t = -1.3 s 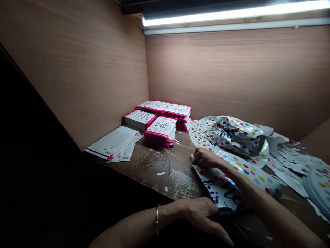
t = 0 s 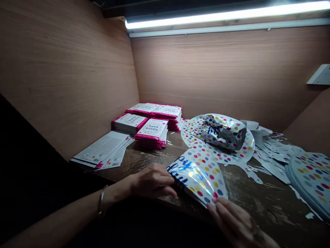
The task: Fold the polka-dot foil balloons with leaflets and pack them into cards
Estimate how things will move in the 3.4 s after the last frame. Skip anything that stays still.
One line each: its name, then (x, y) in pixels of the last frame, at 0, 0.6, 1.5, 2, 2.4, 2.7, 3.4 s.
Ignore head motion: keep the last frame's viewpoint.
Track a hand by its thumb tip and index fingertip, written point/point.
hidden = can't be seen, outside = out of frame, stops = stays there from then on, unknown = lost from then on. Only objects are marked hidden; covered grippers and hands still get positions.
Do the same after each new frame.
polka-dot foil birthday balloon: (199, 176) (203, 181) (203, 191) (191, 173) (195, 181) (199, 188) (205, 170)
right hand: (231, 222)/(211, 210) (217, 225)/(204, 220) (203, 162)/(199, 154) (213, 155)/(211, 142) (196, 202)/(184, 190) (208, 199)/(196, 195) (213, 171)/(209, 158)

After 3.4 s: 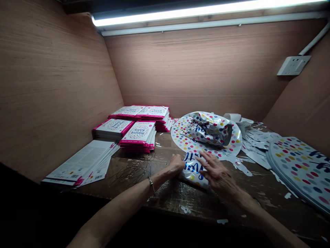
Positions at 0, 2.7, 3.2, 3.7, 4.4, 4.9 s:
polka-dot foil birthday balloon: (195, 171) hidden hidden (234, 176) (223, 178) (219, 170)
pink and white birthday card package: hidden (189, 186) (182, 179) (179, 178) stops
left hand: (185, 164)/(185, 168) (167, 219)/(174, 205) (223, 216)/(210, 195) (224, 212)/(210, 195) (227, 211)/(216, 197) (223, 205)/(219, 197)

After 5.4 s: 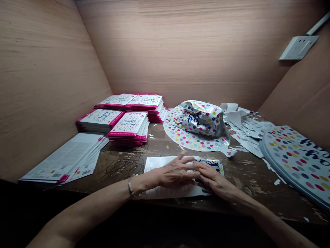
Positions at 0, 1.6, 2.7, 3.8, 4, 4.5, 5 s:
pink and white birthday card package: (173, 177) (170, 182) (176, 181) (185, 180) (183, 179) (181, 173) (181, 182)
left hand: (194, 183)/(199, 178) (165, 190)/(167, 168) (199, 231)/(196, 179) (193, 206)/(191, 196) (193, 239)/(192, 197) (178, 194)/(175, 203) (181, 226)/(187, 208)

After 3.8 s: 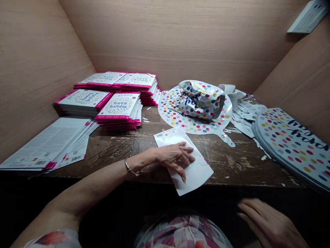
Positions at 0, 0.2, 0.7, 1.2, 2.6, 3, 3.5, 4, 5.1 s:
pink and white birthday card package: (183, 160) (180, 158) (179, 153) (179, 161) (174, 198) (168, 173) (162, 116) (132, 78) (134, 71)
polka-dot foil birthday balloon: (200, 101) (200, 101) (200, 101) (200, 101) (200, 101) (200, 101) (200, 101) (200, 101) (183, 138)
left hand: (190, 182)/(187, 174) (189, 209)/(188, 175) (175, 173)/(171, 180) (178, 199)/(183, 184) (187, 142)/(179, 144) (169, 119)/(164, 125) (161, 131)/(166, 121) (127, 82)/(134, 81) (166, 109)/(160, 108)

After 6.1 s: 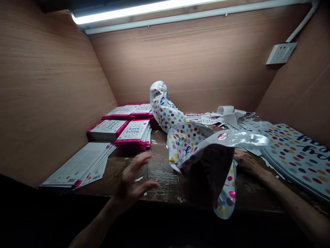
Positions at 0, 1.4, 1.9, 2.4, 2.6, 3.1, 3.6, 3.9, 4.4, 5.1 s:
polka-dot foil birthday balloon: (206, 155) (208, 162) (213, 172) (208, 157) (208, 158) (208, 165) (231, 177) (226, 177) (227, 178) (222, 176)
left hand: (160, 181)/(156, 158) (173, 182)/(175, 184) (167, 176)/(171, 180) (174, 152)/(171, 156) (173, 149)/(168, 151) (210, 214)/(212, 181) outside/(248, 213) (237, 247)/(237, 216) (229, 222)/(233, 211) (206, 184)/(205, 163)
right hand: (230, 157)/(221, 155) (275, 193)/(261, 178) (281, 194)/(264, 188) (255, 170)/(261, 178) (254, 171)/(261, 178) (265, 217)/(255, 193) (282, 176)/(265, 174) (190, 160)/(190, 161) (188, 154)/(191, 155) (229, 223)/(213, 213)

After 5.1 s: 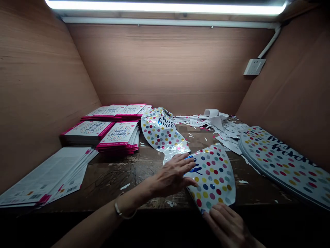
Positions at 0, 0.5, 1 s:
polka-dot foil birthday balloon: (210, 178) (211, 177) (211, 191)
left hand: (197, 187)/(195, 166) (202, 200)/(202, 174) (201, 227)/(205, 183)
right hand: (219, 224)/(204, 216) (201, 215)/(192, 197) (210, 157)/(207, 149)

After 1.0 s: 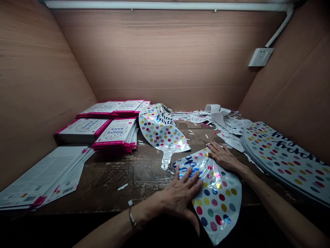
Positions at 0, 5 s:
polka-dot foil birthday balloon: (212, 189) (231, 163)
left hand: (202, 228)/(207, 182) (206, 192)/(197, 180)
right hand: (211, 154)/(208, 145) (242, 162)/(244, 158)

